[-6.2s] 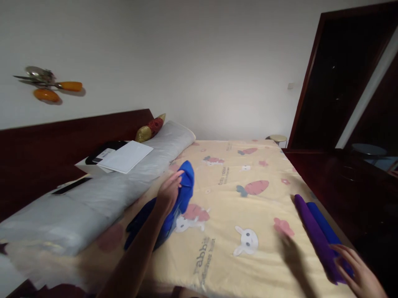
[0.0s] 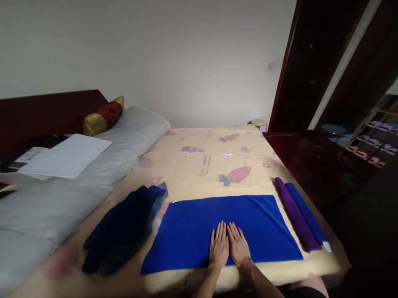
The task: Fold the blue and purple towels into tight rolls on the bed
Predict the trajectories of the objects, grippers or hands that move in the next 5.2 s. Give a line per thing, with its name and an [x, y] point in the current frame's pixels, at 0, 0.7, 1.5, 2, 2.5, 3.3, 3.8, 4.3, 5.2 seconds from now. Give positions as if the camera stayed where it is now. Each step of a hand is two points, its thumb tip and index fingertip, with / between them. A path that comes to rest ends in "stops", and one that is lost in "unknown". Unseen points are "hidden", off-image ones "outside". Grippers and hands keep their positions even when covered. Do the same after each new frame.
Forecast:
left hand: [225, 238]/[227, 224] [169, 246]/[161, 238] [185, 235]/[181, 224] [219, 223]/[221, 211] [182, 220]/[182, 212] [170, 204]/[171, 202] [199, 202]/[201, 194] [181, 208]/[176, 202] [202, 206]/[202, 197]
right hand: [230, 239]/[227, 226] [273, 237]/[276, 223] [264, 225]/[267, 214] [226, 225]/[224, 213] [264, 212]/[264, 205] [272, 195]/[271, 194] [247, 201]/[244, 193] [260, 203]/[265, 193] [252, 202]/[256, 193]

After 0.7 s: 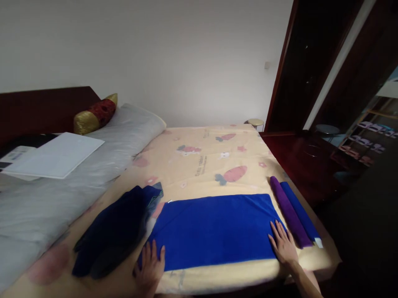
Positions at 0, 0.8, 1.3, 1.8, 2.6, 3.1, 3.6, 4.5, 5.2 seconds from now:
left hand: [164, 246]/[156, 238] [180, 234]/[176, 224] [215, 222]/[217, 210] [177, 220]/[177, 212] [165, 203]/[166, 202] [195, 201]/[196, 193] [177, 208]/[172, 201] [198, 205]/[198, 196] [199, 208]/[197, 197]
right hand: [267, 235]/[270, 221] [259, 223]/[262, 212] [221, 223]/[220, 212] [259, 210]/[259, 203] [267, 193]/[267, 192] [242, 199]/[239, 192] [256, 201]/[261, 192] [247, 201]/[251, 192] [236, 209]/[240, 198]

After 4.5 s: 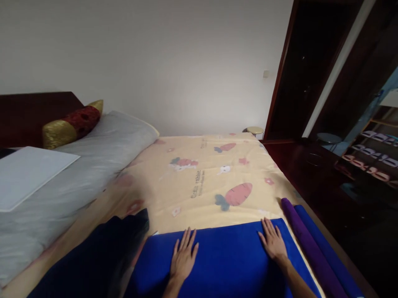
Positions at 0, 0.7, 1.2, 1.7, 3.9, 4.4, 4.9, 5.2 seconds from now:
left hand: [196, 243]/[195, 229] [197, 248]/[195, 232] outside/[182, 279] outside/[161, 292] [166, 296]/[156, 276] [211, 283]/[212, 263] [184, 280]/[184, 259] [205, 249]/[206, 235]
right hand: [258, 233]/[262, 219] [246, 248]/[249, 230] [281, 284]/[282, 260] [279, 284]/[279, 261] unknown

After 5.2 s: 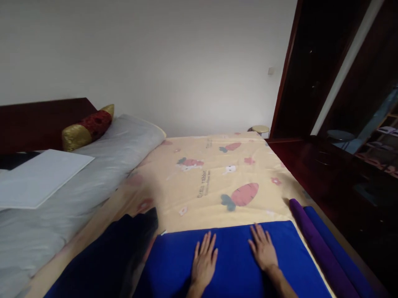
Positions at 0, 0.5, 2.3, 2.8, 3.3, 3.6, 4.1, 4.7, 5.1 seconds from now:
blue towel: [231, 271] [231, 271] [229, 265] [225, 264] [245, 262] [234, 286] outside [249, 293] [243, 244]
left hand: [212, 251]/[212, 236] [164, 248]/[159, 237] [225, 231]/[227, 229] [222, 221]/[225, 223] [172, 225]/[179, 211] [144, 293]/[160, 252] outside [176, 255]/[174, 253] [182, 265]/[185, 259]
right hand: [250, 244]/[252, 229] [276, 235]/[285, 222] unknown

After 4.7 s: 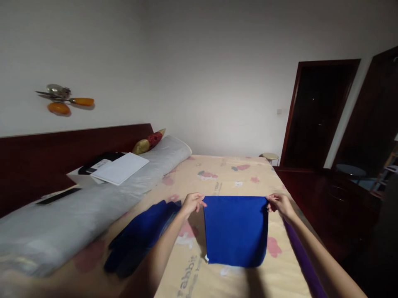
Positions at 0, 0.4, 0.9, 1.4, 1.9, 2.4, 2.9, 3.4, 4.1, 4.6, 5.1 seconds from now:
blue towel: [236, 229] [237, 211] [239, 253] [240, 265] stops
left hand: [207, 195]/[204, 200] [206, 206]/[206, 211] [210, 286]/[204, 277] outside/[210, 291] [229, 285]/[234, 266] [232, 283]/[234, 263] [230, 276]/[230, 258] [226, 275]/[230, 257] [229, 280]/[227, 260] [229, 274]/[229, 255] [231, 247]/[232, 233]
right hand: [267, 196]/[268, 201] [272, 207]/[272, 211] [278, 292]/[276, 287] outside [236, 289]/[232, 270] [247, 284]/[252, 266] [260, 274]/[266, 260] [250, 277]/[251, 259] [255, 280]/[262, 263] [252, 258]/[255, 247] [234, 258]/[231, 244]

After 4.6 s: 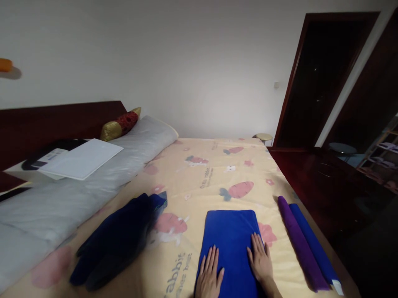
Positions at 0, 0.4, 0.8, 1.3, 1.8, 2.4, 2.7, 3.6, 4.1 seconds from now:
blue towel: [233, 252] [233, 252] [233, 252] [233, 252] [233, 252] [232, 241] [232, 240] [233, 236] [233, 236]
left hand: [221, 269]/[221, 251] [222, 240]/[224, 226] [221, 237]/[222, 223] [214, 225]/[212, 215] [209, 221]/[208, 214] [208, 216]/[209, 216] [206, 216]/[207, 213] [228, 224]/[230, 213] [215, 221]/[213, 210]
right hand: [245, 250]/[249, 236] [226, 252]/[223, 237] [246, 231]/[250, 220] [248, 221]/[254, 213] [256, 220]/[255, 211] [255, 215]/[254, 211] [257, 215]/[255, 210] [232, 224]/[231, 213] [248, 222]/[253, 212]

